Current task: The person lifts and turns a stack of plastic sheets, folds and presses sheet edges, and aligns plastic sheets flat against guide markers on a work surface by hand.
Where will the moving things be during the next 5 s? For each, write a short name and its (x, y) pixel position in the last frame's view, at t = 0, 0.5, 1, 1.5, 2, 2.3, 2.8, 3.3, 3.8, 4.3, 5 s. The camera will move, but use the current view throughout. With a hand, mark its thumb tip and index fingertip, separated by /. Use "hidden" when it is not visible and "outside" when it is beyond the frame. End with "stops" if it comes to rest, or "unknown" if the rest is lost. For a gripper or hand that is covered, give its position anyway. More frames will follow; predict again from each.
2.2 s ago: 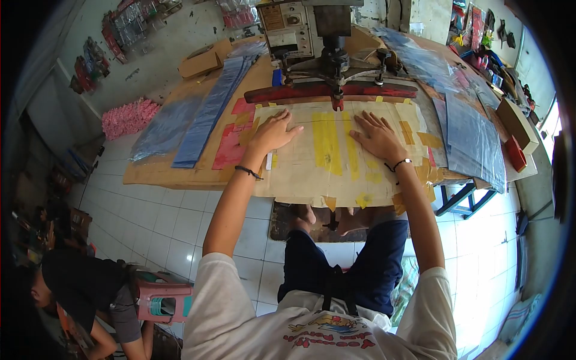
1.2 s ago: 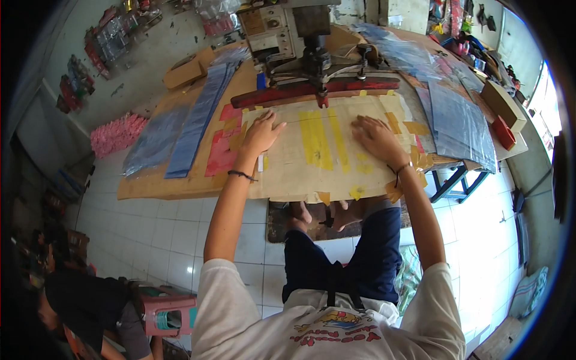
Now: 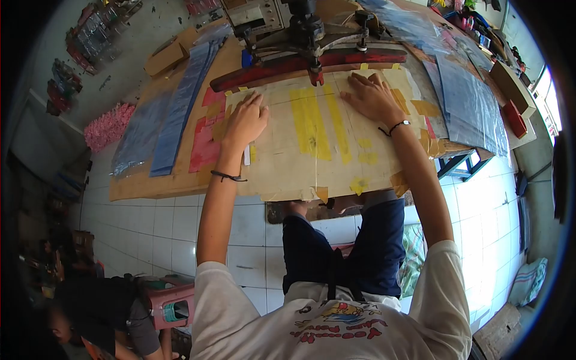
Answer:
left hand: (267, 107)/(257, 94) (273, 108)/(258, 92) (271, 103)/(258, 90) (269, 102)/(258, 90) (268, 104)/(257, 93) (261, 119)/(254, 102) (251, 126)/(248, 107) (253, 140)/(250, 114) (256, 155)/(250, 141) (258, 159)/(250, 144) (257, 161)/(259, 130)
right hand: (344, 95)/(353, 78) (342, 97)/(351, 77) (342, 96)/(351, 78) (343, 95)/(350, 77) (344, 93)/(348, 78) (350, 93)/(349, 83) (354, 93)/(349, 88) (354, 94)/(349, 88) (348, 107)/(348, 87) (347, 107)/(347, 86) (348, 99)/(346, 84)

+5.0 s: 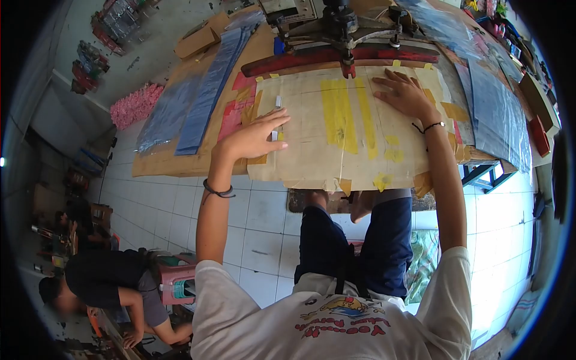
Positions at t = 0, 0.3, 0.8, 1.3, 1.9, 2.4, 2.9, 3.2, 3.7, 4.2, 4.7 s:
left hand: (284, 147)/(288, 117) (285, 139)/(292, 117) (304, 99)/(291, 79) (303, 96)/(289, 78) (281, 110)/(276, 97) (276, 107)/(276, 99) (279, 108)/(277, 97) (282, 112)/(276, 96) (285, 110)/(282, 94) (289, 116)/(283, 96) (289, 115)/(283, 96)
right hand: (378, 95)/(378, 79) (380, 94)/(380, 80) (381, 89)/(379, 77) (379, 87)/(377, 75) (380, 86)/(389, 92) (385, 93)/(388, 89) (377, 99)/(378, 81) (377, 99)/(376, 81) (377, 98)/(376, 81) stops

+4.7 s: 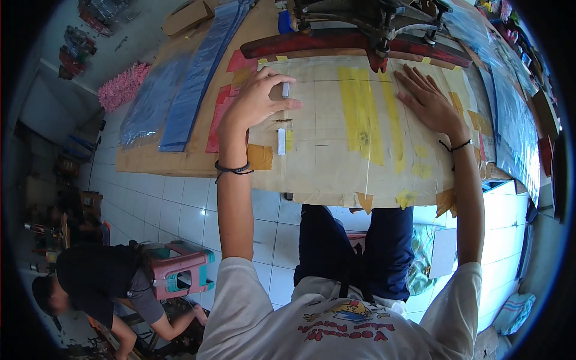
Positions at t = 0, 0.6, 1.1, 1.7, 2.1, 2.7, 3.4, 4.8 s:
clear plastic sheet: (367, 117) (366, 117) (366, 116) (370, 117) (375, 122) (382, 128) (376, 129) (325, 108)
left hand: (301, 109)/(292, 83) (300, 106)/(292, 81) (291, 96)/(285, 82) (285, 99)/(280, 83) (301, 95)/(292, 71) (319, 92)/(313, 72) (307, 80)/(297, 61) (287, 98)/(278, 91)
right hand: (401, 94)/(400, 72) (401, 99)/(402, 74) (399, 101)/(402, 75) (401, 100)/(401, 78) (399, 93)/(399, 72) (400, 87)/(404, 68) (402, 81)/(404, 64) (326, 142)/(315, 134)

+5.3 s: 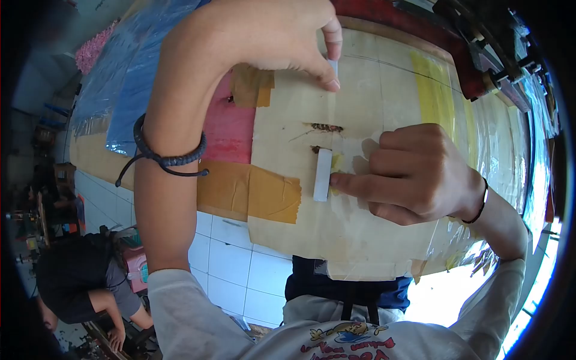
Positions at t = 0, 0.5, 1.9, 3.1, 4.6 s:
clear plastic sheet: (423, 126) (418, 164) (423, 138) stops
left hand: (342, 85)/(323, 68) (318, 62)/(319, 56) (260, 307)/(273, 291) (354, 230)/(349, 224) (357, 224)/(353, 216)
right hand: (373, 193)/(350, 184) (371, 117)/(362, 87) (408, 262)/(402, 261) (350, 210)/(352, 204) (354, 225)/(353, 219)

